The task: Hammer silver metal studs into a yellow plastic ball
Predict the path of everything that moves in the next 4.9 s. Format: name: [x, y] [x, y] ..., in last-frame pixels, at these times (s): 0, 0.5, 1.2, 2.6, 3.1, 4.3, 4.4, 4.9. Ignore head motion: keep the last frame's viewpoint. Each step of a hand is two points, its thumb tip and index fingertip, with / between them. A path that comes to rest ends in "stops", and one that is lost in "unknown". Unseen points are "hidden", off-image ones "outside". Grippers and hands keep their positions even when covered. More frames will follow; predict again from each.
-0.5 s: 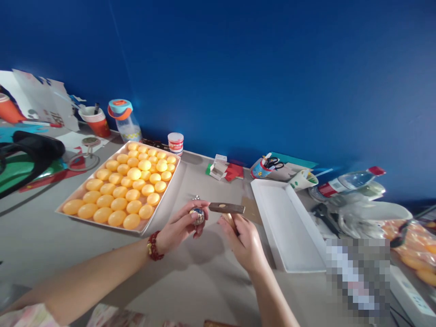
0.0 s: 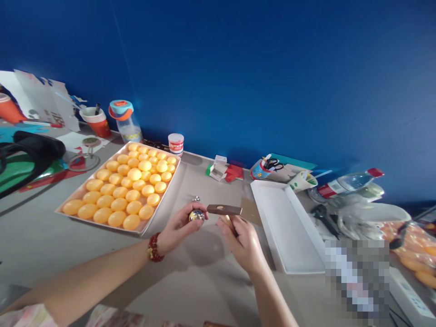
wooden-handled hammer: [226, 217] [224, 218] [211, 201] [201, 192] [206, 192] [223, 218] [224, 217] [226, 217]
yellow ball covered in silver studs: [197, 216] [194, 218] [187, 212] [190, 220] [191, 219] [200, 224] [200, 223] [203, 232]
left hand: [201, 220]/[207, 210] [204, 228]/[203, 210] [194, 215]/[192, 207] [202, 228]/[195, 214] [200, 226]/[199, 213] [199, 210]/[210, 218] [199, 210]/[210, 218] [204, 223]/[217, 221]
right hand: [223, 223]/[223, 231] [220, 224]/[225, 235] [210, 208]/[209, 206] [200, 199]/[200, 198] [204, 201]/[204, 202] [211, 215]/[214, 217] [210, 214]/[214, 218] [213, 213]/[217, 217]

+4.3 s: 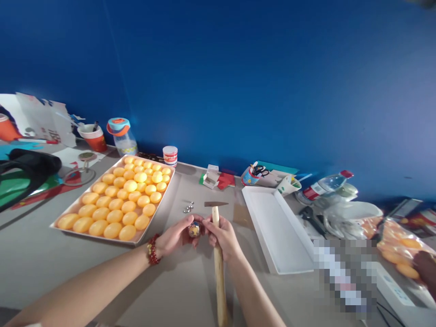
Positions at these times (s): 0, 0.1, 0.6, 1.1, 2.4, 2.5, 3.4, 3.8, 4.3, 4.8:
yellow ball covered in silver studs: [195, 229] [195, 228] [198, 236] [195, 232] hidden hidden [189, 237] [194, 234] [199, 224] [199, 222]
left hand: [193, 215]/[204, 222] [193, 215]/[204, 222] [198, 226]/[211, 224] [196, 224]/[207, 223] [197, 173]/[195, 168] unknown
right hand: [204, 219]/[208, 222] [204, 219]/[208, 222] [207, 218]/[211, 222] [206, 221]/[209, 222] [213, 214]/[213, 216] [214, 214]/[213, 216] [206, 230]/[208, 228] [207, 228]/[211, 229] [209, 224]/[211, 229] [208, 222]/[209, 227]

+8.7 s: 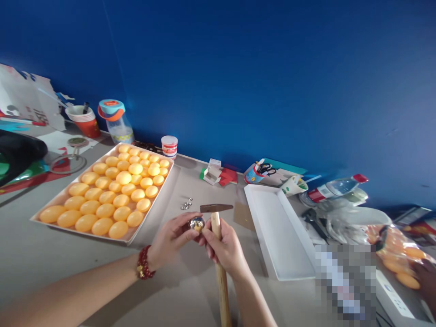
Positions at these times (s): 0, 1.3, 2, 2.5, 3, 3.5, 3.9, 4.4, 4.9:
yellow ball covered in silver studs: [197, 224] [198, 225] [192, 215] [192, 216] [194, 217] [176, 212] [180, 219] [185, 229] [190, 240]
left hand: [198, 230]/[202, 216] [199, 233]/[203, 218] [193, 218]/[198, 209] [193, 219]/[198, 209] [192, 220]/[199, 208] [178, 202]/[183, 206] [184, 209]/[188, 207] [191, 214]/[191, 218] [201, 229]/[199, 234]
right hand: [205, 227]/[207, 232] [204, 228]/[208, 232] [213, 237]/[207, 234] [211, 235]/[206, 232] [213, 234]/[211, 240] [213, 227]/[211, 229] [214, 225]/[212, 227] [210, 230]/[208, 227] [206, 235]/[208, 241]

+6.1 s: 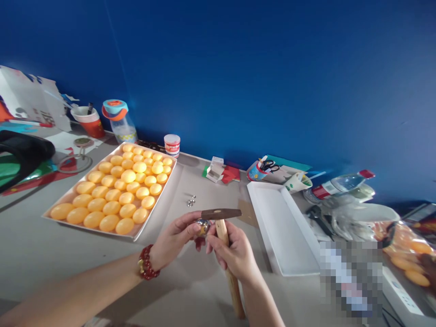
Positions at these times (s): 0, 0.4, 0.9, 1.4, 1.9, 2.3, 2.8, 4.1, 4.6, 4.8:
left hand: [199, 226]/[207, 216] [205, 231]/[211, 216] [207, 235]/[212, 218] [204, 236]/[209, 219] [204, 236]/[208, 218] [202, 235]/[206, 217] [202, 235]/[208, 216] [203, 235]/[210, 219] [207, 237]/[214, 225] [206, 239]/[211, 221]

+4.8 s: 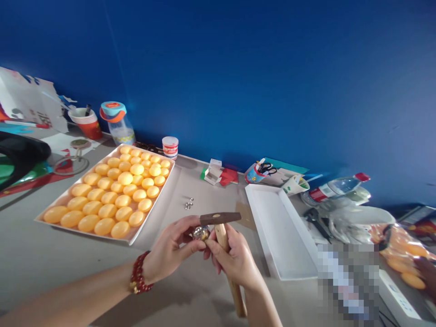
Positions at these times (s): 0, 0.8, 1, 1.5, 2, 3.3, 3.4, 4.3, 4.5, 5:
wooden-handled hammer: [221, 235] [221, 232] [222, 232] [222, 232] [216, 230] [211, 231] [215, 233] [222, 224] stops
yellow ball covered in silver studs: [201, 233] [199, 233] [199, 233] [192, 216] [192, 218] [193, 216] [194, 217] [195, 222] [191, 220] [188, 224]
left hand: [203, 243]/[208, 224] [201, 241]/[204, 223] [201, 243]/[205, 224] [191, 218]/[197, 208] [195, 221]/[200, 211] [191, 217]/[198, 207] [191, 220]/[198, 208] [196, 230]/[201, 209] [194, 229]/[198, 212] [196, 231]/[196, 219]
right hand: [209, 238]/[213, 243] [207, 237]/[213, 241] [207, 238]/[214, 240] [217, 240]/[213, 239] [214, 238]/[210, 239] [212, 240]/[209, 243] [212, 239]/[209, 239] [217, 229]/[216, 231] stops

